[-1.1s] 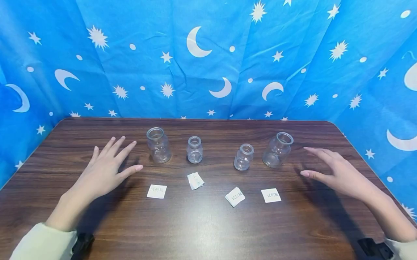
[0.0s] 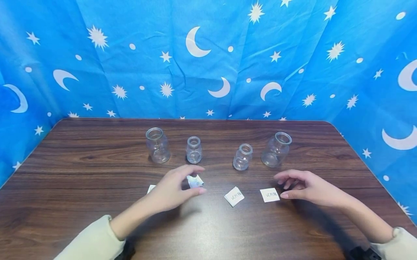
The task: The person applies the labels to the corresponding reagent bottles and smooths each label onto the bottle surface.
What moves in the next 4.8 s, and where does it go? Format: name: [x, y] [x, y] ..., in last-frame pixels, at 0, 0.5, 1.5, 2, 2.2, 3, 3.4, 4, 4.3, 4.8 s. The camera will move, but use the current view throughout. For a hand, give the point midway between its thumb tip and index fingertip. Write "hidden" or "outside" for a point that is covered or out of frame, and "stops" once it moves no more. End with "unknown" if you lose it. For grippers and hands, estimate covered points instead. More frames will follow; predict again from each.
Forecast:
left hand: [208, 179] [241, 185] [270, 194] [271, 197] [271, 197] stops
right hand: [280, 187] [276, 191] [277, 191] [277, 193] stops

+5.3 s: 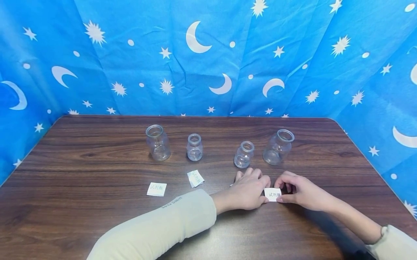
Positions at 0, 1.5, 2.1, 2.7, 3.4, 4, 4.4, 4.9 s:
white handwritten label: [272, 194] [271, 186] [270, 184] [267, 181] [266, 183] [266, 186] [268, 180] [277, 184]
left hand: [270, 196] [265, 181] [262, 180] [261, 176] [268, 182] [270, 184] [268, 182] [263, 177]
right hand: [279, 195] [280, 183] [281, 181] [278, 184] [273, 184] [273, 185] [276, 184] [289, 187]

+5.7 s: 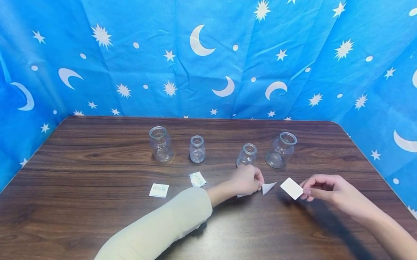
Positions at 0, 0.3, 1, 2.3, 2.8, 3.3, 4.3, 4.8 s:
white handwritten label: [291, 188] [290, 186] [285, 181] [275, 178] [280, 176] [286, 169] [288, 165] [287, 164]
left hand: [263, 185] [266, 185] [275, 176] [273, 178] [275, 174] [280, 166] [283, 165] [283, 164]
right hand: [308, 192] [304, 189] [298, 184] [285, 178] [288, 178] [295, 170] [296, 165] [294, 163]

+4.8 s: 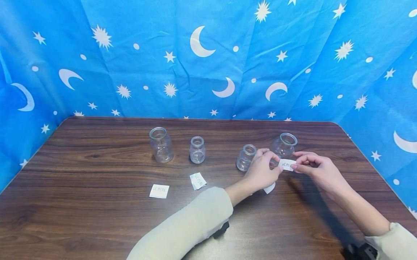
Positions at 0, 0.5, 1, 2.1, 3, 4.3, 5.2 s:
left hand: [284, 165] [283, 163] [283, 163] [282, 152] stops
right hand: [295, 164] [295, 163] [294, 161] [295, 156] stops

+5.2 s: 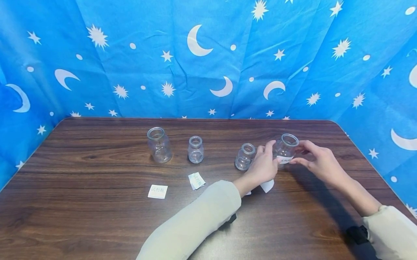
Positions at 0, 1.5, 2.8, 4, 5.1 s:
left hand: [280, 148] [280, 151] [280, 152] [275, 163] [244, 171]

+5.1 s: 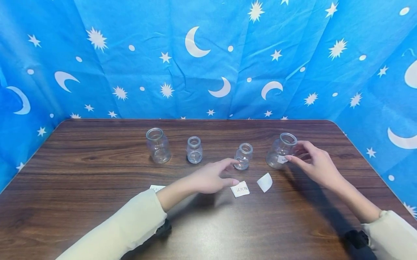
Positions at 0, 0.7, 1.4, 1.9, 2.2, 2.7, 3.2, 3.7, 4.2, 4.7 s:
white handwritten label: [240, 189] [240, 189] [240, 189] [239, 188] [240, 189] [242, 191] [242, 186] [244, 179] [241, 175] [240, 177]
left hand: [242, 171] [227, 166] [238, 184] [239, 189] [239, 189] [238, 192] [238, 183] [236, 177] stops
right hand: [292, 152] [296, 158] [255, 186] [247, 187] [246, 188] [249, 189] [251, 184] [253, 177] [256, 176] [248, 181]

